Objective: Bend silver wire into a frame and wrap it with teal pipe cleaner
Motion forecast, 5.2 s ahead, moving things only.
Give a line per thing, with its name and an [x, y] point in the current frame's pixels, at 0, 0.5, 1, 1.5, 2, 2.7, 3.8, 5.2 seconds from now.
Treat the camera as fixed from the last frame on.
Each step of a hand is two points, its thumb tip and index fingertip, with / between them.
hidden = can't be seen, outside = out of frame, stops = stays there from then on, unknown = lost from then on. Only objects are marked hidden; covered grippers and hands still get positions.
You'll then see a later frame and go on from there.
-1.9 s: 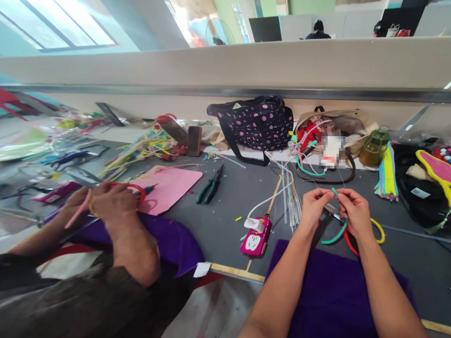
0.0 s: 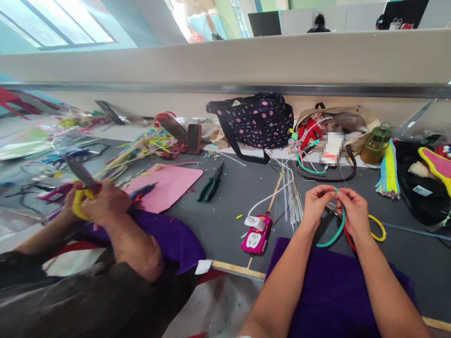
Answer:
teal pipe cleaner: [343, 221] [347, 223] [346, 224] [345, 229] [344, 227] [344, 229] [346, 227] [350, 230]

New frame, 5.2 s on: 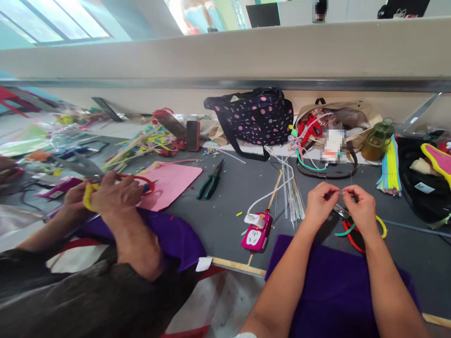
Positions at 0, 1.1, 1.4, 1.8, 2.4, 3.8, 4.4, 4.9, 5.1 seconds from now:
teal pipe cleaner: [351, 227] [349, 224] [346, 224] [346, 220] [348, 220] [345, 217] stops

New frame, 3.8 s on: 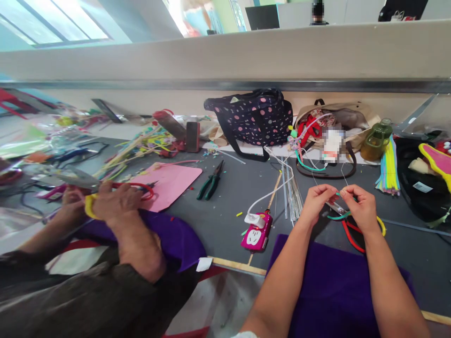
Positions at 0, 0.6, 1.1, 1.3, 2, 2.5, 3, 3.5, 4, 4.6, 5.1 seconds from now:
left hand: [338, 189]/[338, 195] [341, 196]/[339, 196] [343, 196]/[342, 197] [342, 196]/[342, 197] [340, 194]/[340, 198] [339, 193]/[339, 193] [339, 194]/[339, 200] [341, 198]/[339, 203] [339, 203]/[340, 202] [342, 204]/[338, 202] [342, 198]/[339, 198]

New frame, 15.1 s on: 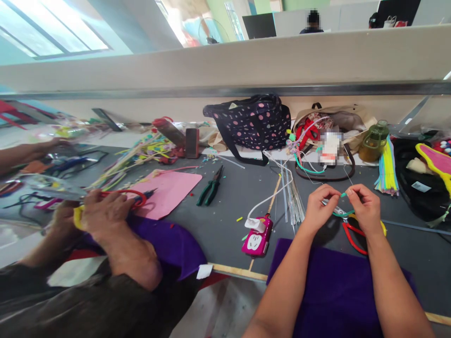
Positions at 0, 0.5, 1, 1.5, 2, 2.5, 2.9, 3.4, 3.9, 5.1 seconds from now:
teal pipe cleaner: [346, 215] [346, 215] [344, 216] [346, 217] [344, 197] [345, 192] [365, 212] [367, 208] [347, 155] [349, 158]
thin silver wire frame: [342, 194] [341, 194] [337, 191] [335, 192] [332, 194] [322, 189] [334, 190] [337, 190] [339, 190] [347, 192]
left hand: [338, 196]/[342, 200] [343, 196]/[340, 200] [336, 193]/[336, 195] [335, 195]/[335, 198] [333, 197]/[332, 202] [324, 189]/[326, 195] [335, 191]/[336, 194] [339, 193]/[338, 197] [338, 195]/[340, 198] [346, 199]/[344, 203]
right hand: [348, 192]/[346, 196] [345, 193]/[343, 197] [341, 194]/[339, 194] [341, 196]/[341, 201] [345, 197]/[340, 195] [340, 203]/[336, 206] [338, 192]/[336, 191] [339, 192]/[338, 192] [341, 191]/[340, 193] [346, 188]/[341, 188]

